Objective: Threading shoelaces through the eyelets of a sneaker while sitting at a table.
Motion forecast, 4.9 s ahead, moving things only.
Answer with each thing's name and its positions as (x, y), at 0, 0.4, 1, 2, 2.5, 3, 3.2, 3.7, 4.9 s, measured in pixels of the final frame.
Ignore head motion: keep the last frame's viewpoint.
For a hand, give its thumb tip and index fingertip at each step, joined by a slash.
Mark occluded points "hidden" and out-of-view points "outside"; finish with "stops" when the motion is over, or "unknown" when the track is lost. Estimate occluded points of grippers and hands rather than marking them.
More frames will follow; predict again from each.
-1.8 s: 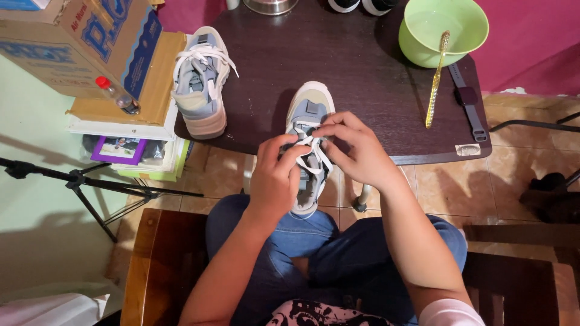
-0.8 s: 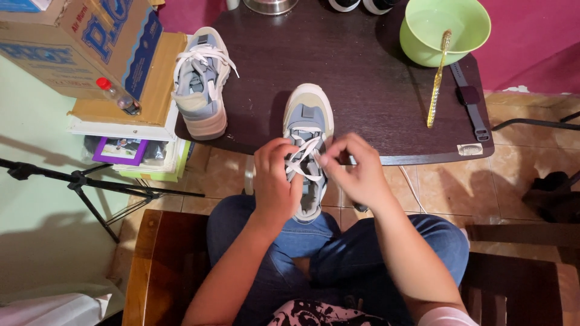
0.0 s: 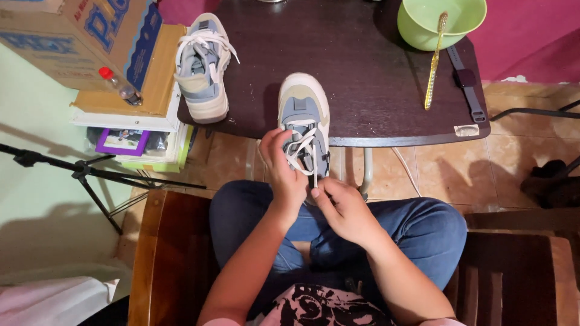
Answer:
grey and white sneaker: (304, 136) (305, 137) (309, 136) (310, 137) (310, 139) (328, 112) stops
white shoelace: (306, 152) (308, 145) (317, 153) (313, 171) (268, 158) (305, 141) (306, 135) (325, 118) (260, 154)
left hand: (289, 156)/(289, 134) (298, 155)/(287, 139) (293, 168)/(281, 176) (262, 226)/(269, 229) (157, 160)/(178, 172) (264, 174)/(270, 179) (284, 145)/(284, 138) (330, 111)/(316, 91) (256, 147)/(247, 134)
right hand: (315, 190)/(321, 202) (348, 162)/(346, 164) (326, 162)/(343, 148) (328, 162)/(343, 151) (334, 164)/(346, 149) (348, 120)/(358, 103) (343, 121)/(352, 97) (366, 124)/(375, 106) (426, 251)/(403, 236)

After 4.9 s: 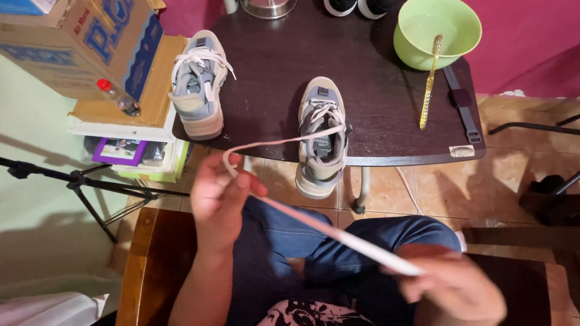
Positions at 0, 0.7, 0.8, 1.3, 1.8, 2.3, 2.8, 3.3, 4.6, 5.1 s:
grey and white sneaker: (321, 137) (321, 137) (321, 137) (321, 137) (319, 137) (320, 140) (326, 153) stops
white shoelace: (249, 186) (351, 81) (345, 78) (348, 84) (342, 113) (324, 108) (321, 113) (306, 134) (304, 140) (303, 139)
left hand: (246, 178)/(237, 163) (310, 61)/(312, 38) (303, 56)/(306, 46) (309, 91)/(310, 69) (314, 116)/(314, 98) (308, 164)/(307, 136) (312, 176)/(311, 151) (313, 176)/(310, 153) (314, 176)/(315, 158) (313, 176)/(316, 158)
right hand: (415, 292)/(392, 273) (548, 223)/(540, 211) (506, 188)/(497, 167) (478, 116)/(475, 98) (403, 134)/(402, 121) (386, 149)/(385, 133) (364, 154)/(371, 140) (323, 134)/(329, 124) (316, 133)/(319, 127) (316, 134)/(318, 128)

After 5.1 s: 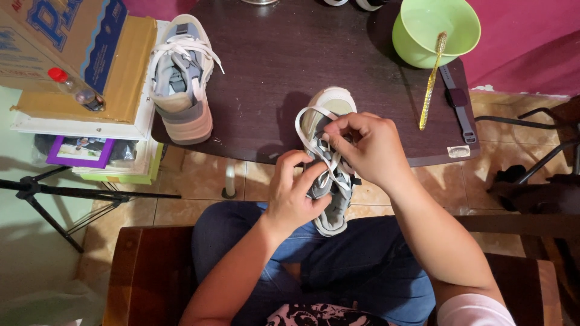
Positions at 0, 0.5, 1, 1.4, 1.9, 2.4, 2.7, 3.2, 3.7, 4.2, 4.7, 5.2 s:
white shoelace: (313, 145) (314, 145) (323, 149) (326, 149) (330, 152) (332, 151) (331, 151) (281, 153) (274, 177) (330, 149) (336, 147) (334, 136)
left hand: (322, 184)/(328, 167) (321, 182)/(326, 165) (322, 183)/(324, 160) (328, 183)/(325, 159) (323, 173)/(327, 158) (329, 159)/(333, 155) (307, 142)/(312, 141) (5, 218)/(9, 203) outside/(14, 69) (321, 168)/(322, 144) (337, 145)/(334, 140) (327, 138)/(329, 132)
right hand: (326, 139)/(329, 132) (329, 139)/(333, 132) (348, 169)/(354, 161) (347, 164)/(351, 165) (345, 158)/(350, 158) (334, 163)/(342, 156) (339, 165)/(345, 145) (334, 179)/(345, 160) (330, 180)/(344, 160) (329, 180)/(347, 154) (333, 186)/(344, 160) (356, 141)/(349, 123)

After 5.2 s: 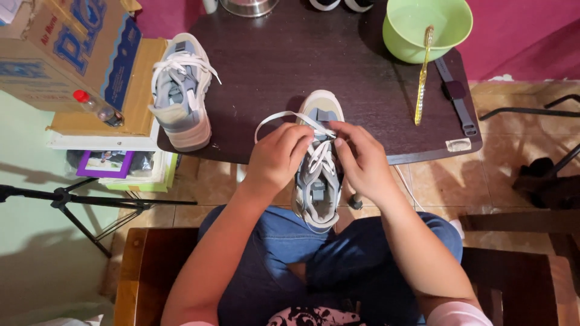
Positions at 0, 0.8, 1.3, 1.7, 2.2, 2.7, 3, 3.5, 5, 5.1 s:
grey and white sneaker: (320, 159) (318, 160) (318, 162) (318, 162) (319, 163) (319, 164) (318, 162) (318, 163) (322, 169) (322, 171)
white shoelace: (317, 136) (310, 131) (306, 128) (303, 129) (305, 130) (305, 129) (303, 129) (304, 131) (301, 149) (302, 151)
left hand: (310, 138)/(312, 132) (308, 146)/(314, 137) (302, 144)/(308, 140) (304, 150)/(308, 141) (307, 150)/(307, 143) (306, 150)/(306, 141) (306, 150)/(305, 141) (306, 150)/(304, 142) (309, 180)/(313, 173) (308, 181)/(312, 177)
right hand: (340, 140)/(332, 123) (318, 125)/(319, 122) (315, 134)/(314, 129) (317, 139)/(313, 132) (321, 147)/(319, 140) (317, 137)/(314, 127) (314, 135)/(316, 129) (315, 138)/(317, 134) (328, 178)/(316, 171) (325, 177)/(318, 172)

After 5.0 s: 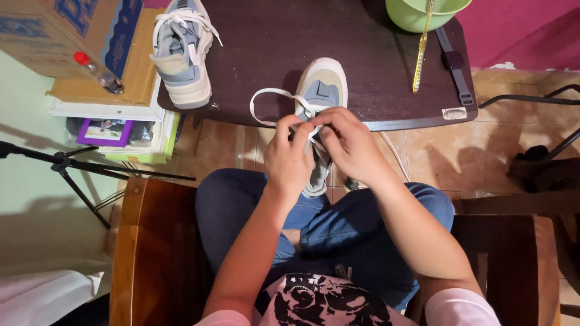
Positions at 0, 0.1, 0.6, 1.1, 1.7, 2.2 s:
white shoelace: (299, 101) (300, 104) (302, 110) (299, 117) (373, 245) (381, 210)
left hand: (306, 135)/(310, 127) (305, 136)/(309, 131) (304, 139)/(302, 139) (309, 139)/(302, 134) (306, 140)/(302, 135) (304, 138)/(286, 126)
right hand: (324, 129)/(313, 122) (321, 130)/(316, 124) (316, 137)/(309, 133) (318, 136)/(316, 134) outside outside

